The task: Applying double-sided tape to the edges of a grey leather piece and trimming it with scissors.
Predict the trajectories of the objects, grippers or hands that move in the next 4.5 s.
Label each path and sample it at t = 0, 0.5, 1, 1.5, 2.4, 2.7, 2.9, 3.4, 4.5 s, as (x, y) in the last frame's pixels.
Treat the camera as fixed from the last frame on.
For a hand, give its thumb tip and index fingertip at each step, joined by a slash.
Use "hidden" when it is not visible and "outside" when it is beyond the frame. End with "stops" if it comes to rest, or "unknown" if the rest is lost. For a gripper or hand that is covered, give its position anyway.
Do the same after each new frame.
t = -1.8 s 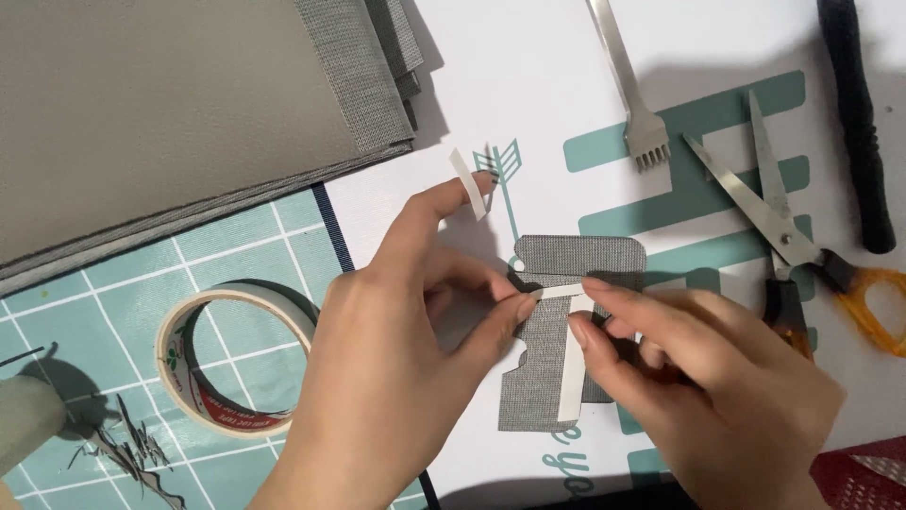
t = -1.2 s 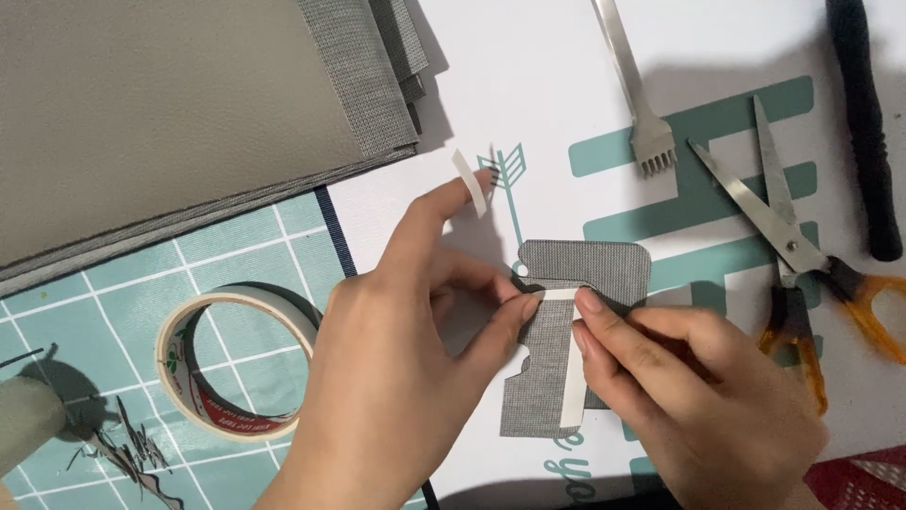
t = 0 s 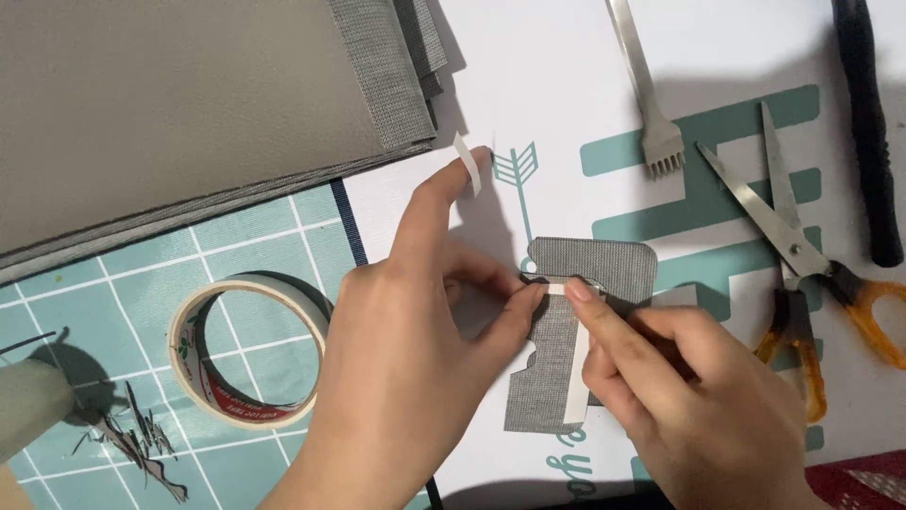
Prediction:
notched grey leather piece: (552, 361) (555, 361) (556, 360) (553, 354) (559, 353) (558, 362) (561, 363) (587, 363) (587, 363)
short white tape strip: (561, 289) (568, 296) (562, 297) (565, 282) (583, 267) (582, 274) (583, 271) (587, 292) (576, 267)
short white tape strip: (469, 164) (472, 169) (466, 181) (448, 172) (483, 181) (509, 180) (513, 173) (455, 155) (596, 499)
left hand: (535, 299)/(482, 167) (538, 307)/(479, 172) (514, 318)/(487, 180) (505, 293)/(469, 178) (510, 291)/(498, 183) (569, 322)/(526, 181) (571, 316)/(531, 172) (546, 314)/(478, 140) outside/(608, 503)
right hand: (614, 337)/(584, 283) (628, 355)/(590, 291) (627, 345)/(591, 293) (651, 319)/(599, 286) (570, 342)/(633, 273) (575, 339)/(639, 277) (573, 340)/(639, 268) (596, 317)/(616, 320) (636, 490)/(642, 494)

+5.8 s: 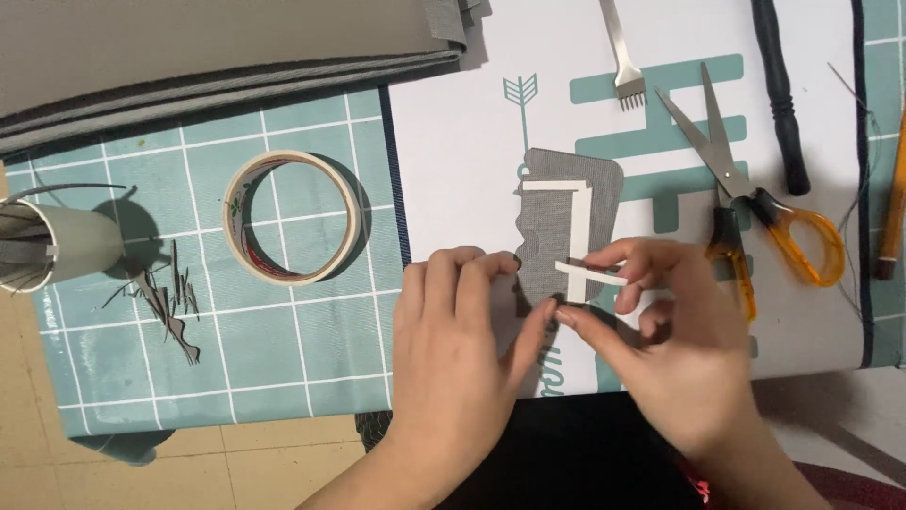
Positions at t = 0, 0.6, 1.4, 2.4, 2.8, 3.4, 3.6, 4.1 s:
orange-handled scissors: (731, 176) (728, 194) (612, 275) (641, 356) (640, 350) (638, 348) (633, 348) (470, 324)
short white tape strip: (590, 275) (645, 310) (742, 372) (810, 257) (810, 262) (813, 273) (813, 272) (737, 245)
left hand: (550, 305)/(505, 266) (627, 335)/(641, 316) (702, 381)/(679, 283) (652, 484)/(652, 348) (656, 462)/(640, 350) (652, 451)/(643, 356) (644, 444)/(636, 360) (530, 431)/(452, 284)
right hand: (566, 312)/(611, 271) (732, 297)/(852, 259) (656, 392)/(747, 347) outside/(882, 282) outside/(879, 281) outside/(874, 293) outside/(872, 294) (825, 254)/(798, 262)

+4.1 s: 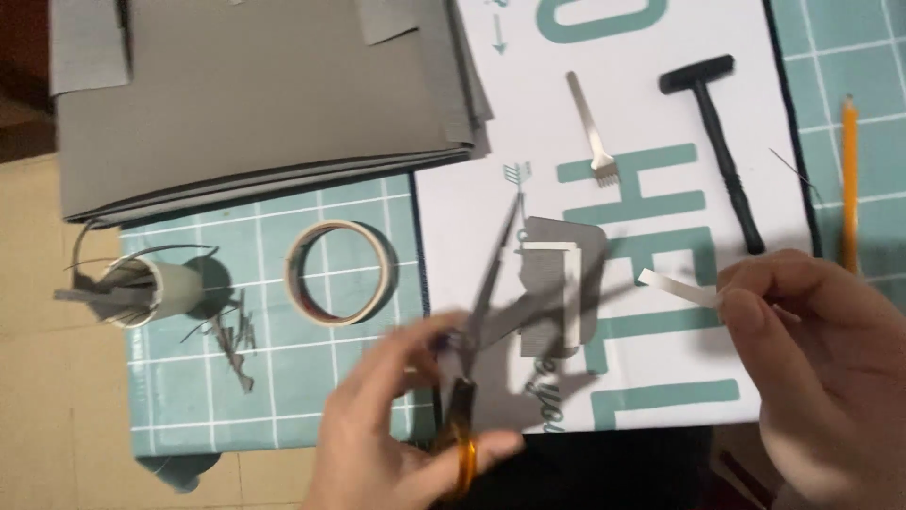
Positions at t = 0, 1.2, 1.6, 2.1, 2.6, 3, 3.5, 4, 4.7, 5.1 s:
notched grey leather piece: (551, 296) (551, 296) (551, 296) (551, 296) (551, 296) (552, 295) (557, 292) (575, 281) (616, 292) (618, 296)
orange-handled scissors: (467, 347) (273, 256) (270, 294) stops
short white tape strip: (546, 245) (546, 245) (546, 245) (546, 245) (546, 245) (552, 247) (558, 251) (557, 208) (590, 201) (593, 204)
short white tape strip: (678, 288) (673, 286) (638, 285) (652, 291) (598, 263) (602, 280) (601, 282) (610, 386) (607, 393) (606, 398)
left hand: (513, 433)/(454, 316) (280, 325)/(257, 307) (277, 366)/(252, 343) (275, 360)/(266, 339) (524, 366)/(507, 294) (535, 371)/(520, 300) (543, 336)/(535, 320) (546, 331)/(553, 307) (567, 350)/(585, 317) (570, 353)/(588, 319)
right hand: (739, 293)/(727, 301) (714, 294)/(711, 302) (677, 289)/(675, 298) (687, 298)/(684, 304) (548, 344)/(618, 281) (549, 341)/(624, 293) (553, 340)/(626, 297) (651, 380)/(643, 392) (640, 392)/(675, 413) (640, 403)/(670, 414)

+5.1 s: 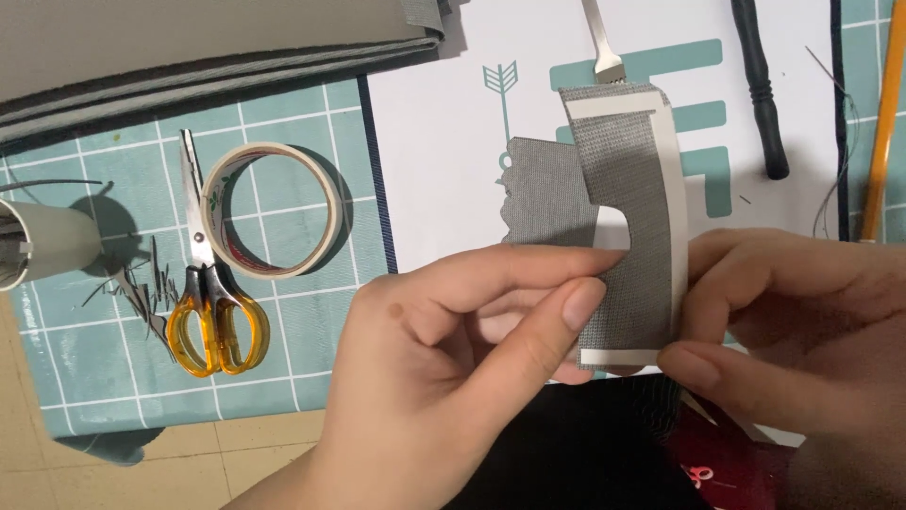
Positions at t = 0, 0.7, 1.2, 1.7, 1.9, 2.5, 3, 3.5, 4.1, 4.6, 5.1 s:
notched grey leather piece: (640, 229) (641, 228) (609, 234) (609, 233) (595, 220) (572, 206) (583, 97) (554, 103) (566, 61) (574, 67) (569, 52)
short white tape strip: (612, 105) (602, 112) (588, 114) (602, 117) (574, 93) (563, 104) (614, 2) (548, 19) hidden hidden hidden
short white tape strip: (620, 357) (638, 355) (654, 353) (660, 353) (654, 353) (603, 304) (560, 172) (513, 126) hidden hidden hidden
left hand: (593, 308)/(613, 260) (618, 370)/(607, 260) (610, 374)/(603, 267) (604, 371)/(601, 265) (595, 367)/(578, 250) (561, 322)/(553, 228) (573, 129)/(571, 85) (537, 27)/(547, 19) (541, 38)/outside (544, 33)/outside (542, 25)/outside
right hand: (665, 362)/(703, 374) (674, 345)/(694, 366) (724, 290)/(684, 362) (764, 237)/(811, 395) (749, 302)/(744, 296) (630, 313)/(633, 188) (610, 41)/(605, 39) outside outside outside (576, 0)/outside

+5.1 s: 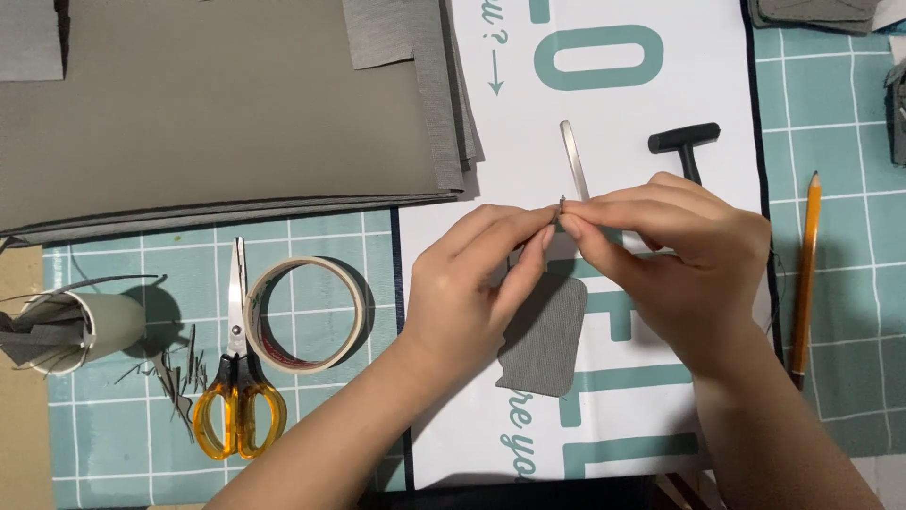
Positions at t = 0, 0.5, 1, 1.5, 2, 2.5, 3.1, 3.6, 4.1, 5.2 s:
notched grey leather piece: (561, 227) (563, 228) (558, 199) (566, 266) (547, 287) (550, 293) (552, 291) (549, 294) (546, 294) (549, 247)
short white tape strip: hidden hidden hidden (571, 220) (530, 237) (535, 243) (535, 243) (535, 240) (532, 238) hidden
short white tape strip: hidden hidden hidden (560, 324) (525, 330) (528, 338) (531, 334) (528, 344) (526, 352) hidden
left hand: (543, 238)/(552, 218) (544, 240)/(557, 221) (542, 229)/(541, 211) (534, 224)/(539, 230) (556, 241)/(553, 234) (564, 247)/(559, 243) (564, 245)/(559, 239) (564, 245)/(559, 240) (562, 242)/(557, 237) (541, 224)/(542, 221)
right hand: (567, 214)/(573, 213) (568, 214)/(577, 211) (569, 229)/(553, 228) (594, 221)/(594, 210) (582, 244)/(585, 233) (585, 245)/(591, 249) (586, 253)/(593, 247) (589, 255)/(592, 242) (589, 255)/(589, 240) (568, 239)/(561, 236)

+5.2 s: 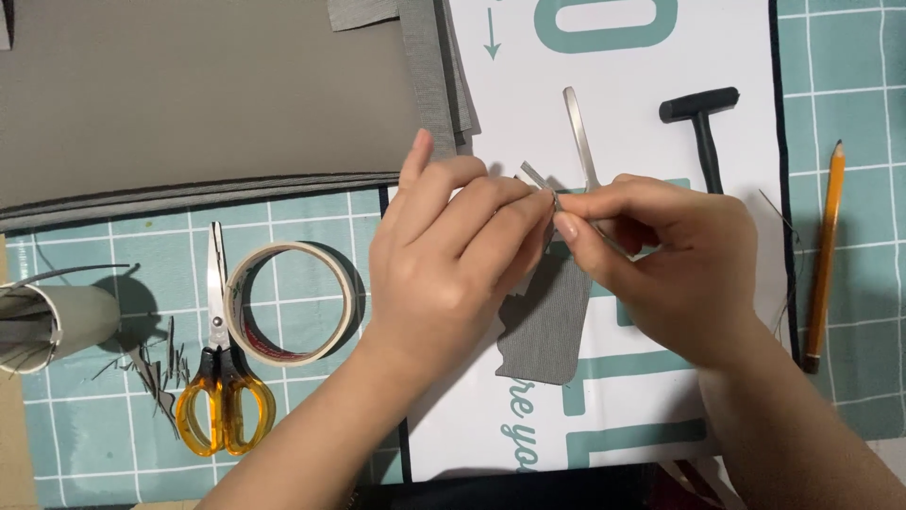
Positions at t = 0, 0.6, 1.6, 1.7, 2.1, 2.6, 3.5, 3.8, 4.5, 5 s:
notched grey leather piece: (549, 229) (548, 230) (547, 257) (555, 261) (543, 242) (556, 231) (554, 264) (541, 200) (539, 208) (579, 190)
short white tape strip: hidden hidden (517, 309) (523, 309) (524, 290) (539, 286) (537, 342) (549, 283) (517, 295) (510, 236)
left hand: (541, 204)/(542, 200) (542, 201)/(540, 199) (547, 206)/(546, 205) (562, 217)/(553, 204) (530, 197)/(523, 212) outside (532, 297)/(510, 259) (532, 235)/(525, 236) (514, 236)/(512, 206) (528, 256)/(514, 262)
right hand: (571, 219)/(562, 216) (568, 220)/(559, 214) (580, 217)/(577, 215) (582, 215)/(581, 212) (593, 199)/(592, 194) (607, 188)/(613, 174) (604, 206)/(593, 213) (608, 192)/(582, 169) (558, 290)/(562, 299) (565, 272)/(544, 261)

